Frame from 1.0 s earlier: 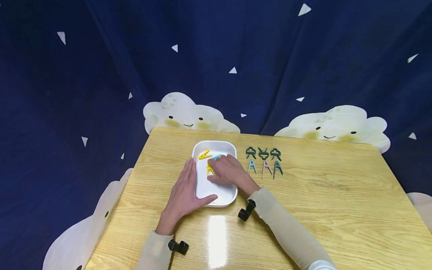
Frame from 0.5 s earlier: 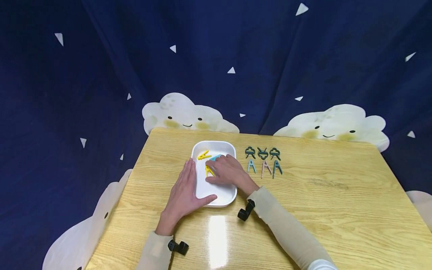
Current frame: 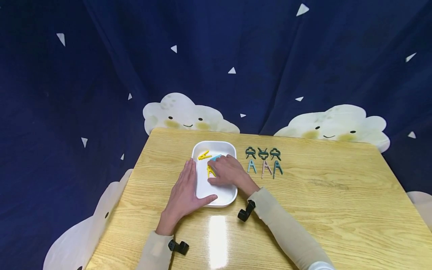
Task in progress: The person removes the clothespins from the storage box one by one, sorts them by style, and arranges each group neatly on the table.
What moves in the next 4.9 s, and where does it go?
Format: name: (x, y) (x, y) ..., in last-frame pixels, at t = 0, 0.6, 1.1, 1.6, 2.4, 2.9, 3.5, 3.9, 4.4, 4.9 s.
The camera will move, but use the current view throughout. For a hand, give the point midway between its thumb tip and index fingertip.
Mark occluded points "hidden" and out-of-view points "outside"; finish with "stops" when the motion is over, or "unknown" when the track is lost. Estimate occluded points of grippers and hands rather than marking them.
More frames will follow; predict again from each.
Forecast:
yellow clothespin: (211, 171) (212, 172) (212, 173) (211, 171) (248, 174) (254, 181) stops
right hand: (212, 174) (214, 176) (214, 176) (211, 170) (247, 174) (254, 180) (254, 183) stops

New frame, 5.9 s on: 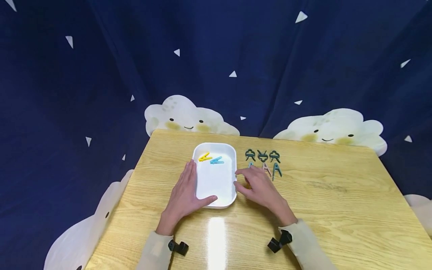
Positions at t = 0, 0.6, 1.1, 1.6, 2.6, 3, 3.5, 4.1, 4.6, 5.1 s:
yellow clothespin: (205, 157) (205, 157) (205, 157) (204, 158) (206, 174) (206, 174) (206, 174) (206, 174) stops
bright blue clothespin: (217, 160) (217, 160) (217, 160) (212, 162) (215, 173) (216, 178) (216, 185) stops
right hand: (237, 178) (217, 183) (211, 175) (213, 161) (216, 179) (224, 181) (222, 192) (216, 174) (213, 178) (210, 176)

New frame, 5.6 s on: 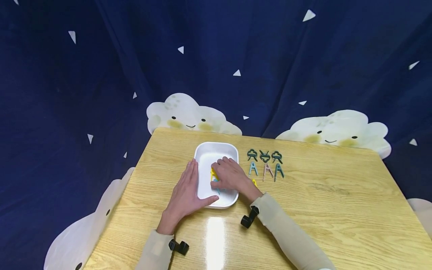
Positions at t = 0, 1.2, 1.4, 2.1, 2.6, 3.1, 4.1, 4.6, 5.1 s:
yellow clothespin: (213, 174) (226, 176) (234, 177) (262, 183) (269, 187) stops
right hand: (214, 176) (227, 176) (234, 177) (261, 182) (269, 186) (270, 187) (251, 177) (230, 178) (221, 186)

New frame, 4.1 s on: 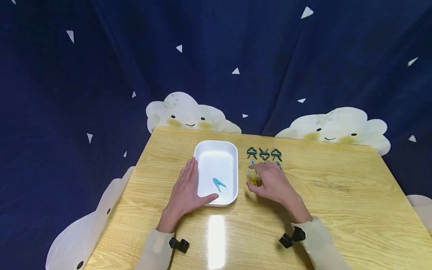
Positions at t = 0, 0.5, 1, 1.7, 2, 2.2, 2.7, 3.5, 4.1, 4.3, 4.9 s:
right hand: (250, 175) (230, 177) (221, 184) (216, 184) (216, 182) (215, 182) (217, 183) (222, 183) (220, 183) (220, 182) (220, 179)

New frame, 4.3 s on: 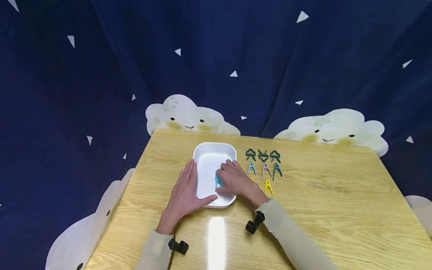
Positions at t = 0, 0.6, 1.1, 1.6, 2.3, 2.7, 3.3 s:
bright blue clothespin: (219, 181) (220, 179) (234, 177) (256, 178) (279, 183) stops
right hand: (219, 184) (219, 180) (234, 177) (256, 177) (279, 183) stops

